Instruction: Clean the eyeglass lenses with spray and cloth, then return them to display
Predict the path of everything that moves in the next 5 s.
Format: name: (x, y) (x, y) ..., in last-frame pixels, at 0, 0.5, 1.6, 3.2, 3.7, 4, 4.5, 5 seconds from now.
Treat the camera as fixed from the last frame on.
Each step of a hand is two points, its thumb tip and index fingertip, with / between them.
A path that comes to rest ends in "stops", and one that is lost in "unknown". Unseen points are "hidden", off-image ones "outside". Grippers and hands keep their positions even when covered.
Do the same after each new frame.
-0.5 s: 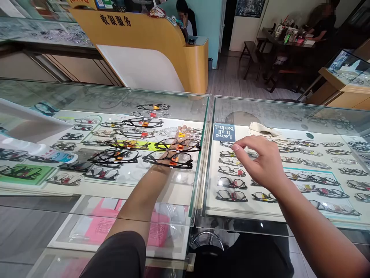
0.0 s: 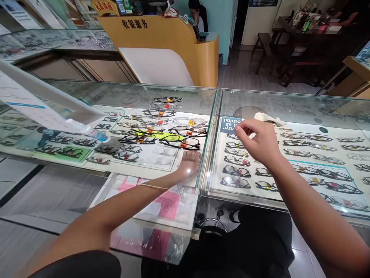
clear-framed glasses with yellow tag: (191, 124) (191, 124) (170, 190) hidden hidden hidden hidden hidden
thin dark glasses with orange-red tag: (189, 131) (189, 131) (189, 131) (189, 131) (189, 131) (189, 131) (193, 128) (176, 222)
right hand: (237, 129)/(238, 137) (238, 128)/(239, 136) (241, 128)/(241, 134) (236, 131)/(238, 138) (244, 124)/(245, 132) (246, 123)/(246, 131) (247, 123)/(247, 131) (234, 145)/(235, 147)

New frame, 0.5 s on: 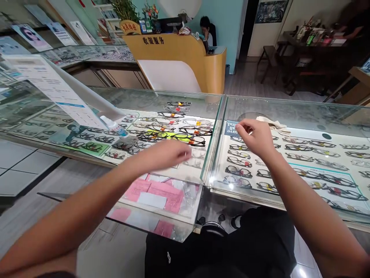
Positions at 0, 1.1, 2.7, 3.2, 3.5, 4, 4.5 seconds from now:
clear-framed glasses with yellow tag: (198, 124) (179, 174) hidden hidden hidden hidden hidden
thin dark glasses with orange-red tag: (195, 131) (195, 131) (195, 131) (195, 131) (195, 131) (200, 128) (182, 202)
right hand: (237, 126)/(239, 134) (240, 127)/(241, 133) (236, 129)/(238, 136) (243, 123)/(244, 131) (245, 123)/(245, 130) (246, 122)/(246, 130) (235, 143)/(236, 145)

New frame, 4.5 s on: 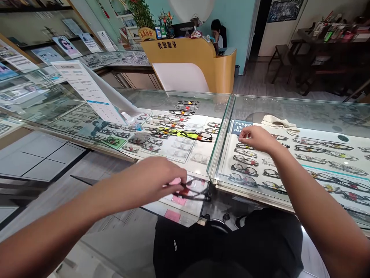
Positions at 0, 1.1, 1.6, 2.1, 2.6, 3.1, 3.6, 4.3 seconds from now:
thin dark glasses with orange-red tag: (190, 189) hidden (203, 149) hidden hidden hidden (205, 143) (205, 143)
black glasses with orange-red tag: (198, 136) (198, 136) (198, 136) (198, 136) (198, 136) (200, 136) (191, 146) (188, 186)
right hand: (241, 139)/(242, 141) (256, 138)/(257, 140) stops

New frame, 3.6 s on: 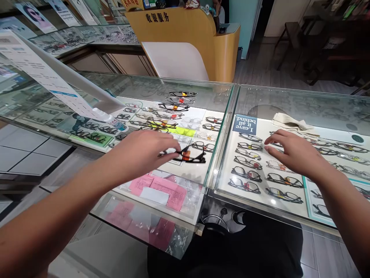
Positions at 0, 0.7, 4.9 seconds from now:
black glasses with orange-red tag: (185, 155) (182, 198) (200, 161)
black round glasses with orange tag: (151, 132) (151, 132) (158, 162)
brown glasses with yellow tag: (162, 124) (162, 124) (164, 148)
left hand: (177, 154)/(176, 153) (175, 195)/(173, 200) (165, 156)/(166, 157)

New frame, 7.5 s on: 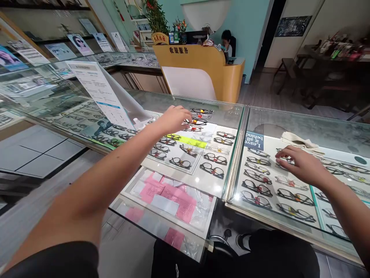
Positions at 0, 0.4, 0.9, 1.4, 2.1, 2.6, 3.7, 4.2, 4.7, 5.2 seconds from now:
thick black glasses with orange tag: (195, 121) (195, 121) (194, 122) (181, 148) (202, 196) (196, 142) (198, 135) stops
left hand: (191, 125)/(190, 124) (190, 127)/(189, 127) (192, 129)/(190, 127) (178, 157)/(174, 158) (196, 203)/(198, 200) (195, 146)/(196, 147) (197, 141)/(197, 140) (195, 133)/(195, 135) unknown

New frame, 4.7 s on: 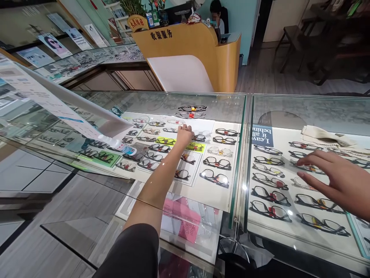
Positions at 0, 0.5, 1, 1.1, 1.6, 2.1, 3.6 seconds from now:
thin-framed glasses with red tag: (190, 115) (190, 115) (190, 115) (190, 115) (191, 115) (192, 115) (191, 167)
dark glasses with yellow tag: (193, 109) (193, 109) (193, 109) (193, 109) (194, 108) (195, 108) (191, 160)
right hand: (298, 175)/(297, 167) (299, 171)/(296, 165) (299, 169)/(296, 165) (299, 169)/(295, 165) (301, 169)/(297, 168) (323, 152)/(316, 155) (319, 158)/(314, 159)

